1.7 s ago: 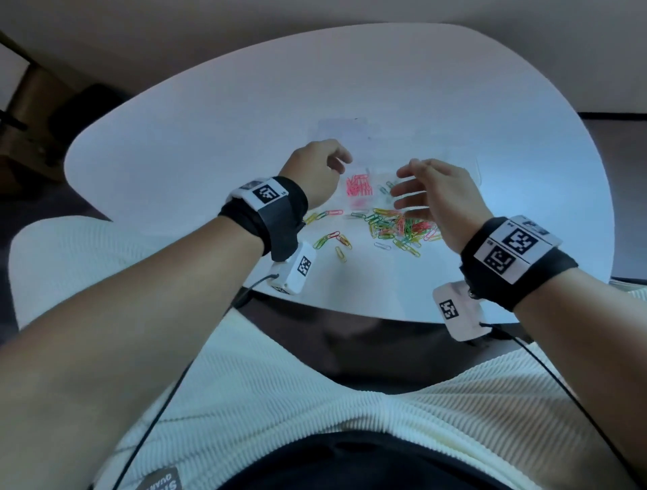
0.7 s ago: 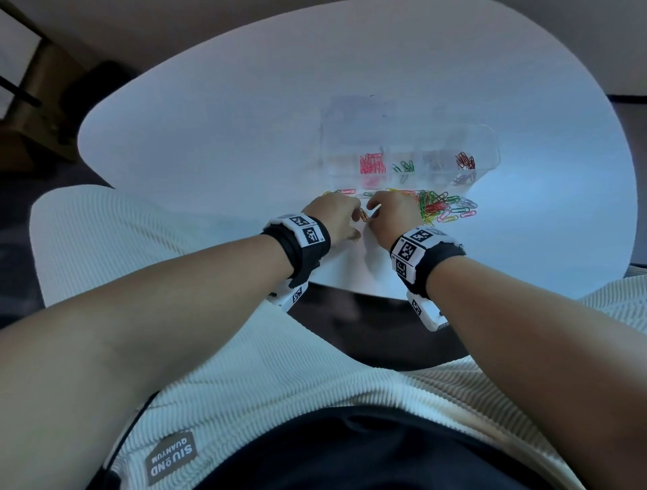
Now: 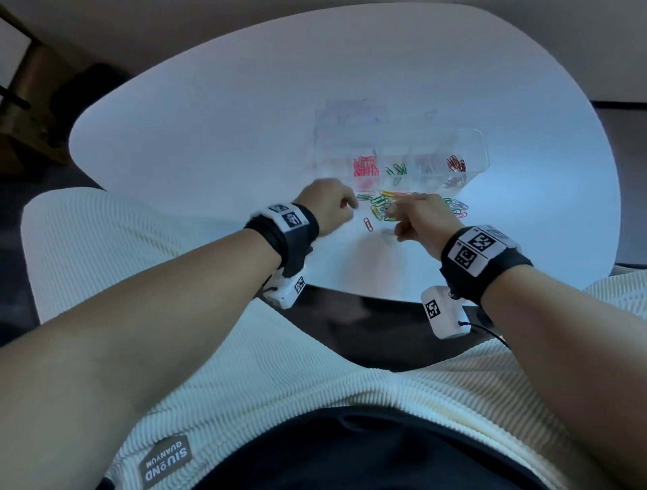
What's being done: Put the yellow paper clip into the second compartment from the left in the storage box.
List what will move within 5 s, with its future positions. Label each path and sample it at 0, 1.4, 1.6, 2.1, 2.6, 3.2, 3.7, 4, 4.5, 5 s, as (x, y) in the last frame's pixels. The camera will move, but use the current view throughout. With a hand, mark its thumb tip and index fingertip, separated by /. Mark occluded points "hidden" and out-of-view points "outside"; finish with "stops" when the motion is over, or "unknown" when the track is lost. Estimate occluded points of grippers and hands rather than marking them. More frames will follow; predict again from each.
left hand: (347, 203)/(357, 202) (311, 203)/(315, 204) (317, 204)/(320, 202) (332, 184)/(334, 188) (335, 145)/(352, 154) (327, 126)/(331, 131) (341, 118)/(352, 127) (309, 182)/(315, 184) (319, 203)/(318, 206) (313, 211)/(313, 210)
right hand: (399, 214)/(392, 216) (382, 230)/(383, 230) (381, 228)/(381, 222) (371, 232)/(384, 233) (377, 197)/(384, 187) (347, 105)/(348, 131) (369, 154)/(363, 159) (353, 207)/(346, 210) (349, 208)/(334, 205) (359, 200)/(347, 201)

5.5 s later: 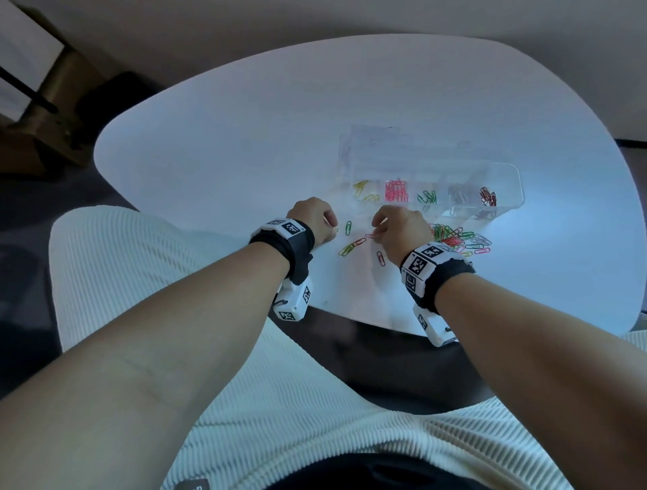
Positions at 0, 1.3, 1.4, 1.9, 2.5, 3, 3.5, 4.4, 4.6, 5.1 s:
left hand: (332, 231)/(337, 227) (345, 243)/(350, 237) (345, 243)/(350, 238) (341, 249)/(343, 248) (340, 237)/(341, 231) (335, 230)/(333, 231) (374, 213)/(361, 229) (376, 175)/(392, 186) (361, 169)/(382, 170) (359, 175)/(379, 164)
right hand: (381, 231)/(375, 228) (412, 232)/(390, 224) (408, 234)/(387, 226) (382, 260)/(388, 255) (402, 246)/(399, 249) (441, 235)/(434, 232) (431, 226)/(425, 227) (435, 211)/(424, 204) (427, 163)/(413, 178) (425, 133)/(419, 157)

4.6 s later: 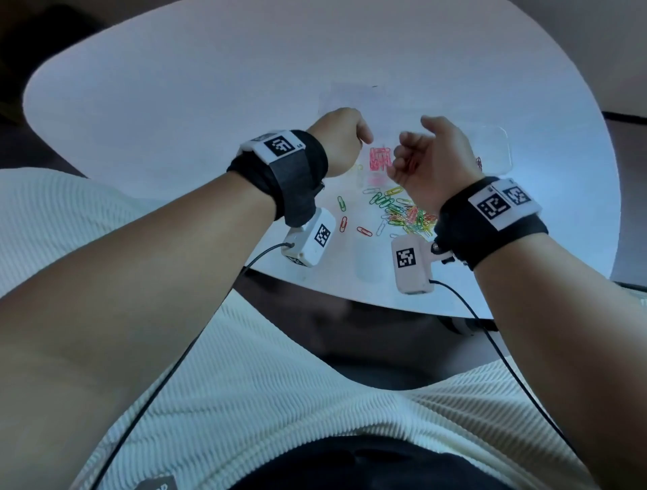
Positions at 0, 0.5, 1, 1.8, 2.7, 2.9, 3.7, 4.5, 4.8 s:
left hand: (344, 131)/(367, 134) (341, 139)/(363, 127) (355, 142)/(384, 136) (331, 224)/(327, 208) (330, 223)/(336, 216) (336, 215)/(344, 218) (364, 179)/(376, 190) (383, 198)/(388, 182) (374, 201)/(378, 203)
right hand: (416, 126)/(401, 143) (415, 92)/(406, 120) (419, 148)/(409, 145) (358, 200)/(346, 200) (393, 218)/(379, 220) (395, 217)/(389, 211) (465, 188)/(452, 210) (415, 228)/(419, 223) (415, 228)/(419, 225)

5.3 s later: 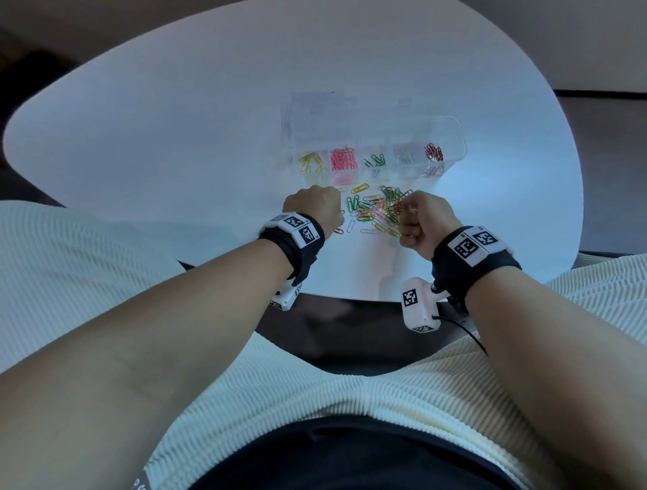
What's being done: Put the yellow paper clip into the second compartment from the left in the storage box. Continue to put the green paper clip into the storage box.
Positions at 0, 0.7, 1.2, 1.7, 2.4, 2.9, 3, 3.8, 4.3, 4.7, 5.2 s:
left hand: (336, 212)/(332, 212) (378, 150)/(369, 173) (376, 139)/(381, 143) (381, 129)/(387, 118) (348, 204)/(355, 199) (350, 200)/(346, 192) (352, 202)/(349, 192) (338, 193)/(342, 200) (353, 199)/(356, 197) (348, 198)/(341, 199) (344, 198)/(340, 198)
right hand: (403, 209)/(417, 207) (395, 152)/(388, 144) (392, 94)/(384, 121) (437, 122)/(424, 125) (381, 205)/(371, 209) (377, 209)/(371, 212) (376, 209)/(371, 211) (366, 207)/(362, 207) (365, 213)/(371, 211) (386, 195)/(383, 191) (367, 222)/(373, 222)

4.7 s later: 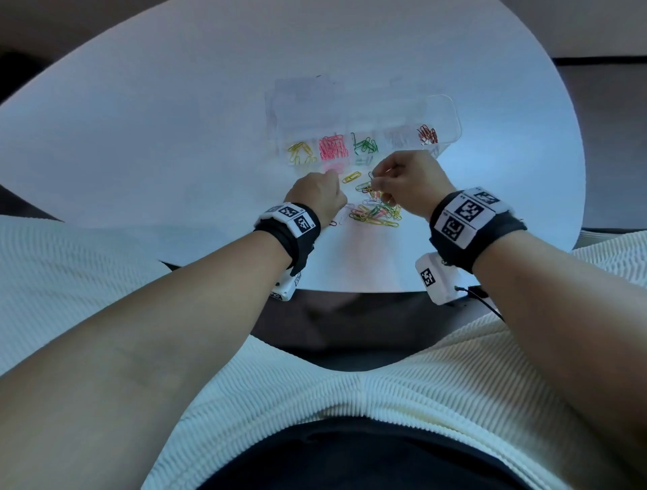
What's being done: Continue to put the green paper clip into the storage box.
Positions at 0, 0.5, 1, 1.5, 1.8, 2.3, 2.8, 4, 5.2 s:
left hand: (339, 188)/(332, 190) (332, 190)/(328, 189) (330, 177)/(330, 185) (341, 169)/(354, 180) (383, 191)/(376, 193) (375, 203)/(372, 199) (339, 169)/(338, 170) (376, 113)/(382, 118) (372, 178)/(380, 167)
right hand: (377, 183)/(374, 179) (359, 212)/(365, 212) (357, 208)/(359, 210) (389, 183)/(384, 185) (410, 185)/(395, 184) (403, 185)/(391, 186) (406, 150)/(402, 160) (422, 79)/(414, 97) (413, 183)/(410, 177)

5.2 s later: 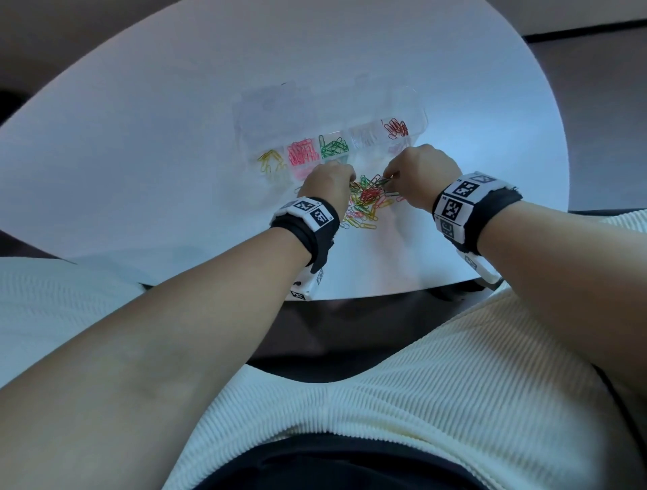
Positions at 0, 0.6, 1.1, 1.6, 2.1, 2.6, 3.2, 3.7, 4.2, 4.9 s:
left hand: (343, 181)/(352, 169) (334, 196)/(340, 186) (321, 187)/(332, 192) (316, 200)/(317, 195) (334, 197)/(338, 196) (322, 203)/(322, 203) (357, 228)/(359, 221) (336, 194)/(332, 205) (328, 184)/(349, 183) (369, 182)/(365, 173)
right hand: (386, 183)/(384, 177) (386, 177)/(384, 182) (382, 179)/(376, 175) (387, 175)/(389, 172) (387, 178)/(380, 179) (393, 167)/(394, 181) (394, 172)/(392, 174) (386, 196)/(391, 195) (393, 202)/(397, 199) (378, 205)/(398, 209)

